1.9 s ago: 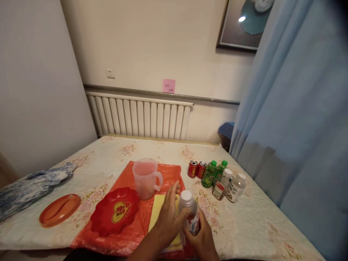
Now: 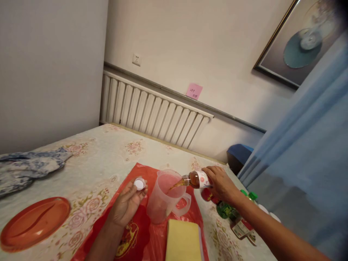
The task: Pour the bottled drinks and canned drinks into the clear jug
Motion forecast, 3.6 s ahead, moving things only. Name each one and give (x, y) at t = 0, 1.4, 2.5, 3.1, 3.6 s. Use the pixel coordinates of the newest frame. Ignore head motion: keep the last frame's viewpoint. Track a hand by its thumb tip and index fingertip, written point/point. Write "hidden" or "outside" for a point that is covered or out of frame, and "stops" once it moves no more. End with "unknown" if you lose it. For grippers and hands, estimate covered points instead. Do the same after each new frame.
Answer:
clear bottle with pink and white label: (198, 180) (192, 173) hidden (194, 223) (195, 238)
white bottle cap: (140, 184) (145, 184) (165, 193) (196, 225) (215, 245)
left hand: (140, 185)/(140, 179) (143, 183)/(147, 179) (169, 198)/(167, 186) (198, 236)/(206, 215) (217, 254)/(229, 241)
right hand: (213, 184)/(201, 171) (199, 168)/(189, 165) unknown

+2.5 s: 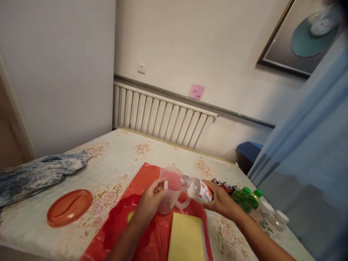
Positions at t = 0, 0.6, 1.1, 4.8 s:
clear bottle with pink and white label: hidden (192, 214) (191, 225) (148, 156)
white bottle cap: (165, 186) (191, 211) (205, 226) (150, 147)
left hand: (168, 189)/(168, 180) (190, 219)/(198, 203) (203, 232)/(215, 223) unknown

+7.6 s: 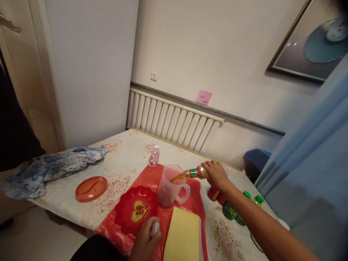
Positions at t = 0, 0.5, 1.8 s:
clear bottle with red label: (200, 173) (198, 168) (196, 179)
white bottle cap: (156, 228) (156, 230) (166, 208)
left hand: (159, 231)/(159, 221) (160, 232)/(160, 223) (167, 212)/(167, 202)
right hand: (208, 172)/(201, 167) (205, 165)/(198, 162) (197, 188)/(195, 179)

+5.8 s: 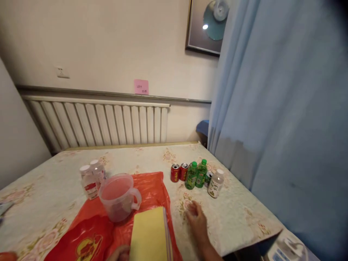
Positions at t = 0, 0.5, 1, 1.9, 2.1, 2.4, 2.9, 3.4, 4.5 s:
clear bottle with white label and black lettering: (215, 183) (216, 184) (202, 195) (151, 211) (147, 190) (142, 180) (134, 176) (130, 175) (134, 181)
white bottle cap: (220, 172) (220, 173) (202, 183) (106, 256) outside outside outside outside outside
right hand: (189, 211)/(193, 203) (212, 185)/(219, 182) (199, 201)/(202, 190) (160, 216)/(155, 203) (159, 192)/(152, 182) (153, 178)/(145, 171) (144, 170)/(137, 169) (135, 171)/(129, 171) (145, 183)/(138, 176)

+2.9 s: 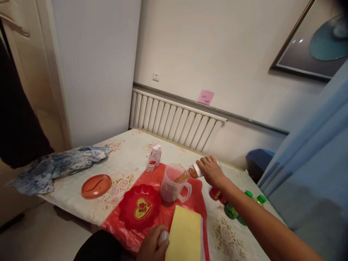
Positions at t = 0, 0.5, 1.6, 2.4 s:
clear bottle with white label and black lettering: (197, 170) (196, 167) (194, 173) (194, 212)
white bottle cap: (164, 236) (162, 235) (165, 220) (185, 202)
left hand: (167, 239)/(169, 233) (165, 239)/(167, 229) (166, 225)/(169, 214) (183, 207)/(189, 199)
right hand: (204, 169)/(198, 165) (198, 166)/(192, 163) (200, 180)/(195, 171) (200, 228)/(194, 208)

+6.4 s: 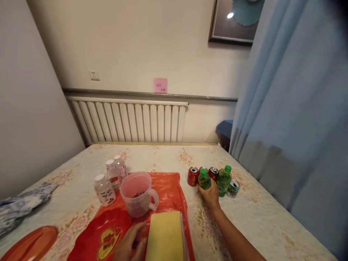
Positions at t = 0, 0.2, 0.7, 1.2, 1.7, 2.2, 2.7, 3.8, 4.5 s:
green tea bottle: (204, 182) (190, 197) (149, 243) (154, 191) (152, 176) (142, 173) (137, 174) (144, 179) (128, 240)
green bottle cap: (203, 173) (183, 190) (122, 256) outside outside outside outside outside outside
right hand: (200, 184)/(207, 178) (189, 199)/(191, 188) (170, 228)/(162, 216) (171, 187)/(163, 175) (163, 170)/(157, 168) (152, 169)/(147, 168) (146, 171)/(144, 171) (157, 177)/(149, 171) (159, 222)/(148, 211)

